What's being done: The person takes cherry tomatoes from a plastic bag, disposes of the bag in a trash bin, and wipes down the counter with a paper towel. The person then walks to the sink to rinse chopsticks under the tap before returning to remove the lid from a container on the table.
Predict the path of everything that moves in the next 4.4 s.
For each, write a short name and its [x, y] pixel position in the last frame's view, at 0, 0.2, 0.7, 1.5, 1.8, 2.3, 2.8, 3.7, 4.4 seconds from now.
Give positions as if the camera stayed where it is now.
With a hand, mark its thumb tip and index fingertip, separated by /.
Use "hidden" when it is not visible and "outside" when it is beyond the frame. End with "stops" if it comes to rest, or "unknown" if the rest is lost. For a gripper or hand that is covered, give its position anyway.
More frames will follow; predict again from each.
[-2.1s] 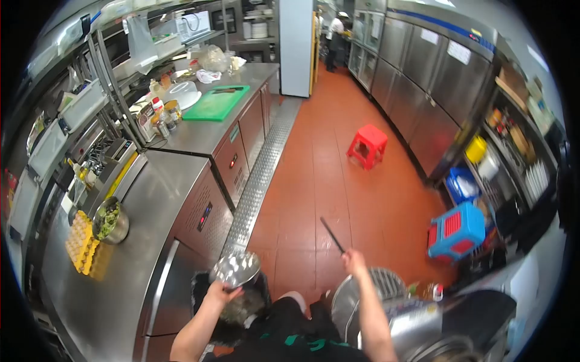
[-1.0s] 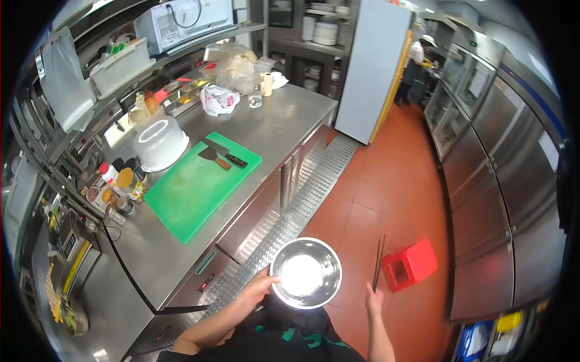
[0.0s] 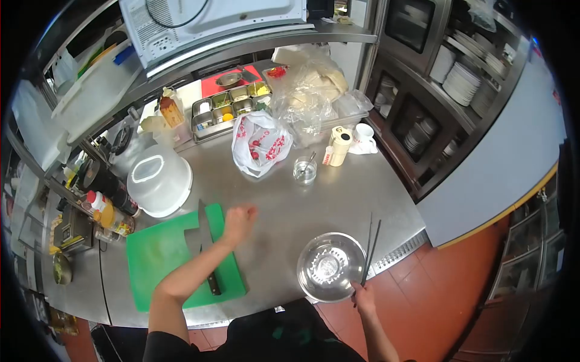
steel mixing bowl: [332, 267] [333, 249] [328, 245] [324, 244] [324, 243] [303, 235] [297, 240] [278, 172] [259, 150]
pair of black chopsticks: [370, 253] [367, 230] [358, 218] [352, 214] [350, 214] [331, 204] [325, 210] [309, 147] [278, 142]
white plastic bag with red print: [261, 143] [261, 143] [261, 143] [254, 146] [255, 146] [254, 141] [254, 142] [242, 134] [243, 152]
handful of cherry tomatoes: hidden hidden hidden hidden hidden hidden hidden [219, 131] [243, 187]
left hand: [255, 212]/[254, 209] [261, 175]/[263, 173] [257, 154]/[256, 148] [247, 162]/[249, 149] [247, 159]/[250, 153] [250, 154]/[254, 149] [256, 136]/[255, 136] [227, 131]/[224, 123] [242, 176]/[245, 177]
right hand: [353, 282]/[352, 288] [356, 259]/[356, 265] [350, 241]/[350, 249] [346, 233]/[347, 242] [344, 233]/[345, 241] [323, 223]/[326, 232] [317, 227]/[320, 235] [294, 173]/[295, 178] [270, 157]/[270, 161]

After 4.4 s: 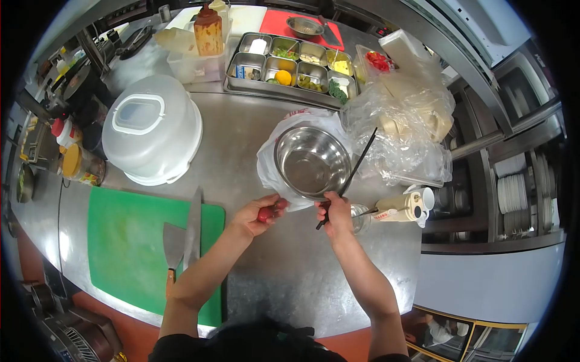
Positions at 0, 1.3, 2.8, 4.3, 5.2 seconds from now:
steel mixing bowl: [313, 162] [313, 294] stops
pair of black chopsticks: [350, 178] [367, 331] outside hidden outside
white plastic bag with red print: [290, 154] [246, 223] outside outside outside
handful of cherry tomatoes: [270, 211] [198, 301] outside outside outside
left hand: [275, 196]/[278, 195] [199, 290]/[203, 285] outside outside outside
right hand: [327, 192]/[325, 197] [349, 355]/[353, 342] outside outside outside

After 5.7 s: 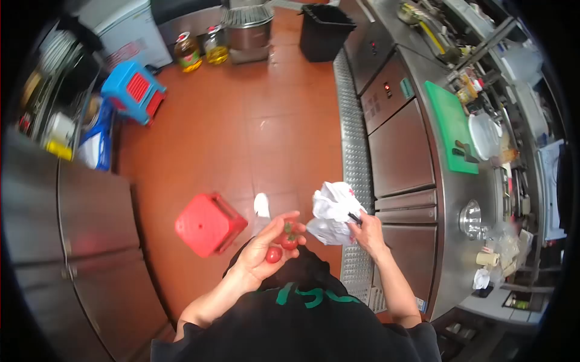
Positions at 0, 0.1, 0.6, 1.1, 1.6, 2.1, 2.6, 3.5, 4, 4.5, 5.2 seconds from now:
pair of black chopsticks: [355, 218] [369, 197] [369, 195] [342, 6] outside outside outside [297, 16] [269, 26] outside [355, 5]
white plastic bag with red print: [334, 213] [352, 208] [357, 231] [338, 40] [338, 19] [324, 31] stops
handful of cherry tomatoes: [283, 243] [278, 179] [291, 24] outside outside outside outside outside outside outside outside
left hand: [278, 220]/[295, 215] [276, 156]/[295, 155] [294, 17]/[300, 22] outside outside outside outside outside outside outside/[341, 4] [359, 1]/[357, 5]
right hand: [349, 224]/[352, 216] [364, 201]/[367, 197] [362, 196]/[369, 200] [338, 6]/[343, 9] outside outside outside [297, 13]/[293, 16] [271, 24]/[267, 25] outside [351, 3]/[356, 1]

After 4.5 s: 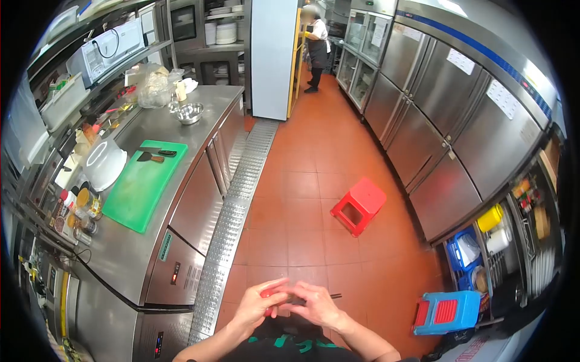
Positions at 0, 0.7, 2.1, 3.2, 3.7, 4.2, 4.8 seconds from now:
steel mixing bowl: [189, 113] [189, 113] [189, 113] [189, 113] [189, 113] [189, 114] [156, 124]
pair of black chopsticks: [326, 297] [257, 280] outside [309, 212] [282, 155] [277, 122] [236, 107]
handful of cherry tomatoes: [270, 297] [240, 318] outside [275, 241] [220, 152] [188, 120] [165, 117]
left hand: [284, 293]/[284, 281] [235, 306]/[237, 305] outside [265, 227]/[278, 230] [216, 142]/[220, 147] [185, 112]/[186, 118] [156, 122]/[157, 123]
right hand: [285, 309]/[282, 292] [255, 300]/[245, 300] outside [280, 229]/[275, 215] [265, 157]/[268, 155] [272, 123]/[274, 125] [232, 109]/[233, 109]

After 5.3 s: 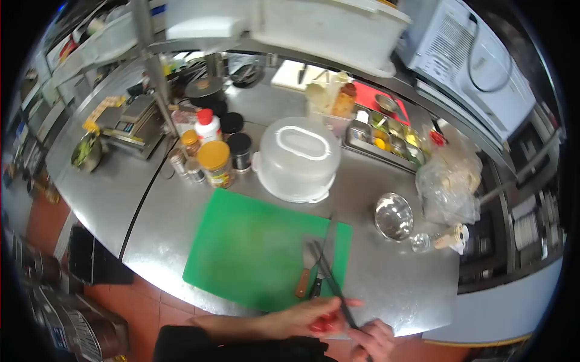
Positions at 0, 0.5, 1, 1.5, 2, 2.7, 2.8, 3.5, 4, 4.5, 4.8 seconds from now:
pair of black chopsticks: [337, 294] [160, 267] [146, 245] [252, 289] [352, 313] [365, 315] [363, 316] [357, 315] [326, 319] [324, 318] [279, 336]
handful of cherry tomatoes: [324, 321] [157, 281] [141, 255] [247, 302] [348, 324] [360, 323] [358, 325] [351, 328] [322, 330] [319, 331] [268, 348]
white paper towel: hidden [207, 44] [265, 161] [365, 305] [403, 277] [379, 312] [370, 312] [423, 302] [411, 264] [424, 290] [378, 331]
left hand: [338, 301]/[356, 308] [147, 258]/[156, 266] [136, 232]/[142, 237] [246, 273]/[256, 286] [349, 299]/[356, 308] [366, 298]/[368, 312] [364, 301]/[366, 314] [355, 303]/[358, 315] [319, 306]/[324, 315] [324, 309]/[327, 316] [277, 327]/[284, 334]
right hand: [345, 341]/[350, 330] [211, 67]/[214, 73] [286, 181]/[285, 182] [352, 307]/[359, 298] [390, 268]/[403, 260] [375, 318]/[376, 312] [362, 316]/[364, 305] [424, 302]/[428, 297] [399, 269]/[408, 256] [420, 294]/[425, 291] [388, 315]/[382, 326]

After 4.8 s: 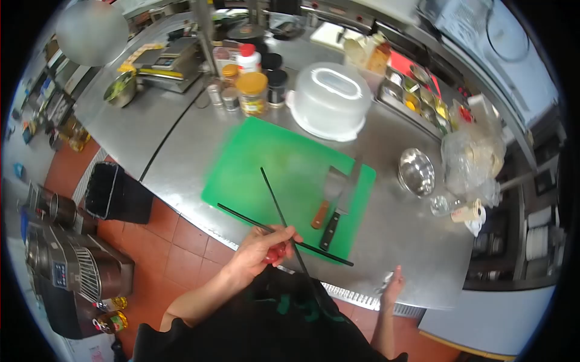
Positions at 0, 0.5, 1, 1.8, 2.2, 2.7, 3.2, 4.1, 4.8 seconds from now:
pair of black chopsticks: [290, 240] [114, 278] [99, 284] [118, 342] [165, 354] outside outside outside hidden
handful of cherry tomatoes: [275, 252] [114, 289] [103, 293] outside outside hidden hidden hidden hidden
white paper towel: [387, 282] [155, 247] [112, 229] hidden hidden hidden hidden hidden hidden
left hand: [290, 226]/[296, 239] [105, 273]/[114, 276] [95, 288]/[98, 284] [107, 338]/[108, 331] outside unknown
right hand: [399, 268]/[391, 280] [152, 244]/[156, 240] [112, 229]/[110, 224] [114, 325]/[124, 336] [166, 351]/[165, 347] outside outside outside unknown

